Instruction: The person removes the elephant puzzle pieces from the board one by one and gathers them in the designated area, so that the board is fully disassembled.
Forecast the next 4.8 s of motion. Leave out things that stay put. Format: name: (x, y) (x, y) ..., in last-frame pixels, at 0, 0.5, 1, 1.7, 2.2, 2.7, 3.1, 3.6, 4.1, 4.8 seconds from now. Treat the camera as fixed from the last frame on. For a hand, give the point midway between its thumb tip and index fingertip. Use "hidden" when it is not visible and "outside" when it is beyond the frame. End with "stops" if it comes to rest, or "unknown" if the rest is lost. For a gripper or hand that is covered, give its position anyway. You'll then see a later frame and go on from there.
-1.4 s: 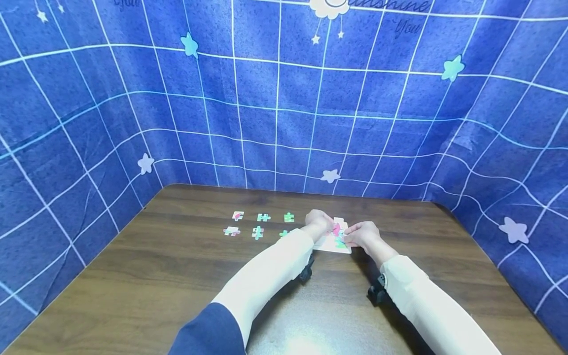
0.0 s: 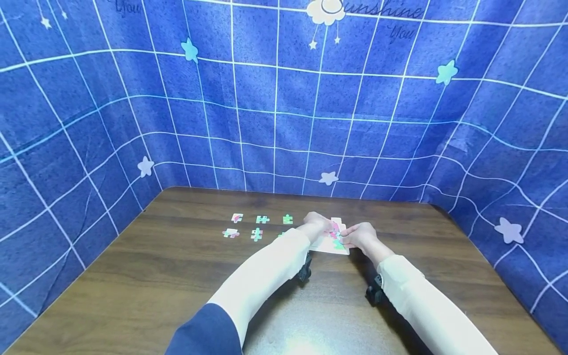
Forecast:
pink and white corner puzzle piece: (335, 225) (324, 217) (316, 219) (297, 238) (261, 250) (245, 255) (233, 255) (226, 255) stops
left hand: (326, 227) (316, 220) (307, 223) (286, 239) (250, 251) (235, 257) (223, 258) (216, 256) stops

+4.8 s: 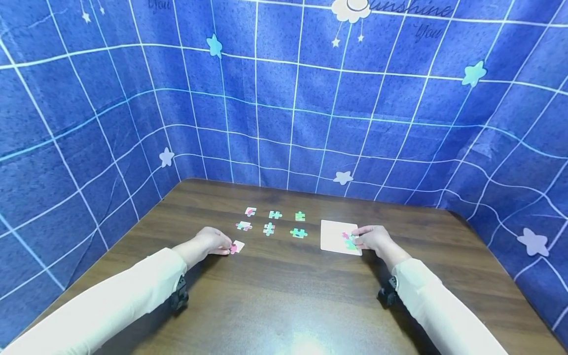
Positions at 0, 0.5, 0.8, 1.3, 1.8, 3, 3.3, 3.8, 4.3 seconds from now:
left hand: (225, 247) (232, 240) (243, 235) (263, 231) (284, 228) (315, 222) (322, 226) (330, 229) (334, 234)

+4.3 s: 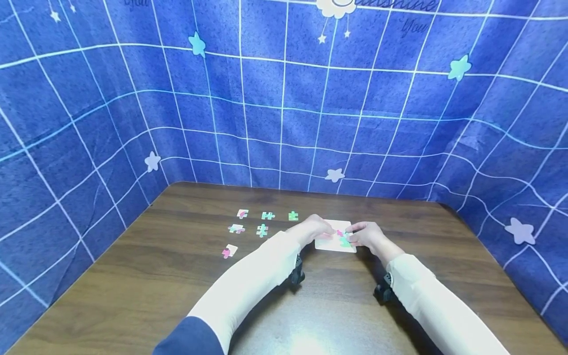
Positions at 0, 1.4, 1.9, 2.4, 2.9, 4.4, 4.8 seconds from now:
pink, white and green puzzle piece: (342, 234) (337, 228) (321, 226) (315, 230) (300, 231) (265, 246) (261, 257)
left hand: (328, 232) (327, 226) (313, 225) (305, 228) (291, 228) (257, 243) (251, 254)

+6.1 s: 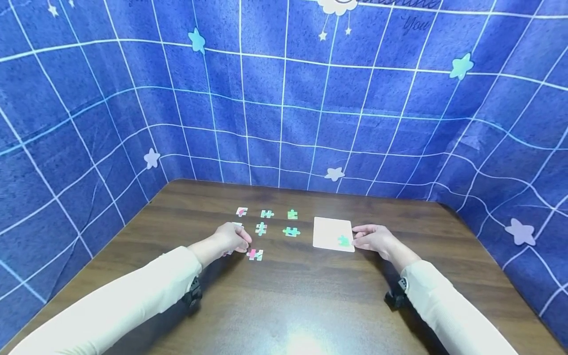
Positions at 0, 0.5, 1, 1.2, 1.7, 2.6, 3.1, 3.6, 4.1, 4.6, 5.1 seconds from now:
green corner puzzle piece: (343, 241) (343, 241) (343, 241) (343, 241) (343, 241) (343, 241) (343, 241) (346, 240) (340, 237) (332, 235) (306, 244)
left hand: (243, 246) (246, 244) (262, 242) (273, 242) (304, 239) (332, 239) (334, 237) (336, 237) (331, 234) (321, 232) (297, 242)

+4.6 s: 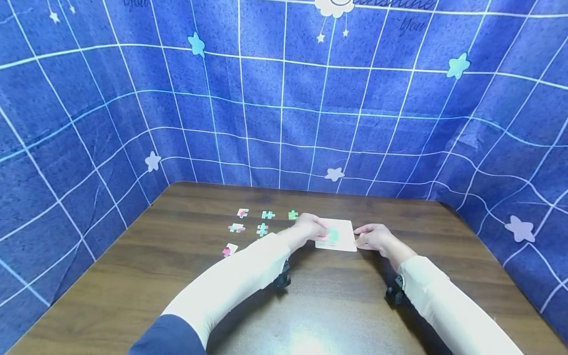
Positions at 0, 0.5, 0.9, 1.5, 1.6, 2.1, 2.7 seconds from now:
green corner puzzle piece: (333, 235) (307, 244) (294, 253) (291, 256) stops
left hand: (322, 232) (298, 242) (286, 251) (280, 254) stops

